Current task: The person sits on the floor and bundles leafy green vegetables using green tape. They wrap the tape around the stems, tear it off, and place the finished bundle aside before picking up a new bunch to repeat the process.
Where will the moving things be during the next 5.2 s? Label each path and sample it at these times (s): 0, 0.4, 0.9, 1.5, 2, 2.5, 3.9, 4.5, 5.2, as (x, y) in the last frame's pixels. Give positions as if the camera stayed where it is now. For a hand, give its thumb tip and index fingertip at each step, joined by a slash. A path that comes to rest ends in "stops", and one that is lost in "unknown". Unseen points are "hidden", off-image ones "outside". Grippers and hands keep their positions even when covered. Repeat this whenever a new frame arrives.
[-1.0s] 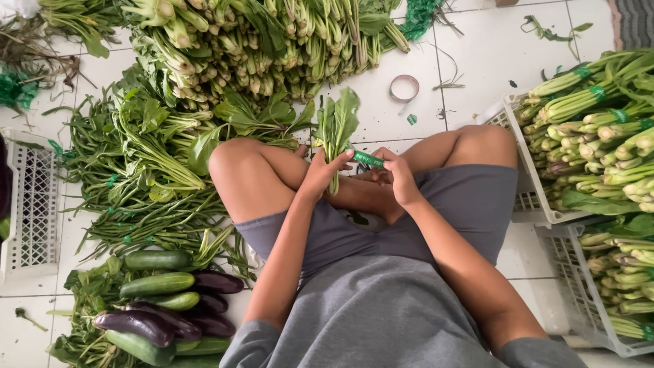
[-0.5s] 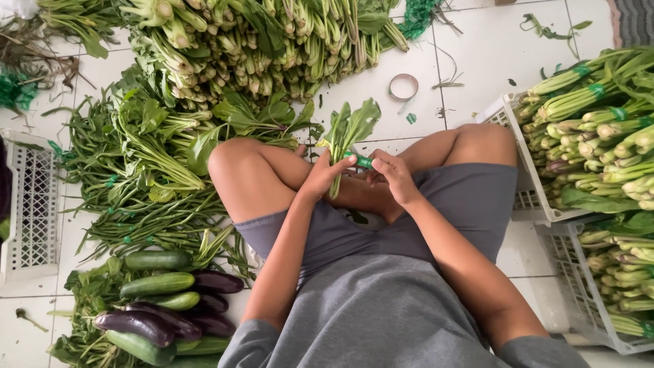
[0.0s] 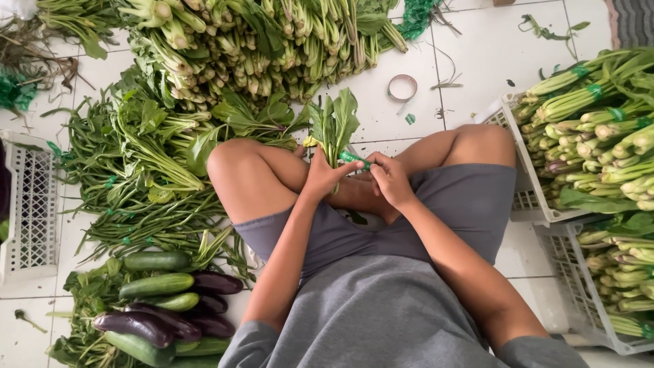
roll of green tape: (356, 162) (362, 163) (356, 162) (365, 157) (365, 157) (370, 153) (369, 153) (362, 156) (357, 150)
left hand: (367, 167)/(340, 143) (351, 154)/(340, 142) (359, 157)/(342, 144) (345, 150)/(339, 144) (346, 150)/(341, 145) (349, 151)/(339, 146) (352, 155)/(340, 140) (351, 158)/(336, 143) (337, 145)/(334, 140)
right hand: (373, 166)/(366, 173) (373, 161)/(374, 175) (370, 157)/(366, 168) (384, 155)/(378, 163) (384, 154)/(379, 162) (396, 146)/(386, 135) (395, 149)/(384, 137) (372, 154)/(369, 146) (381, 149)/(364, 163)

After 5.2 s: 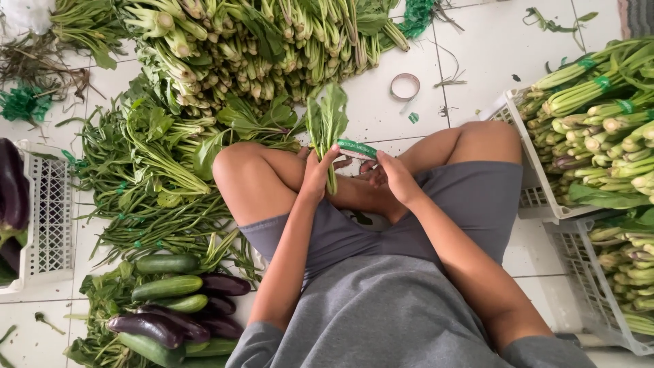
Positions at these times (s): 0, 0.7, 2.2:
right hand: (381, 149)/(365, 164) (377, 158)/(361, 150) (384, 144)/(362, 148)

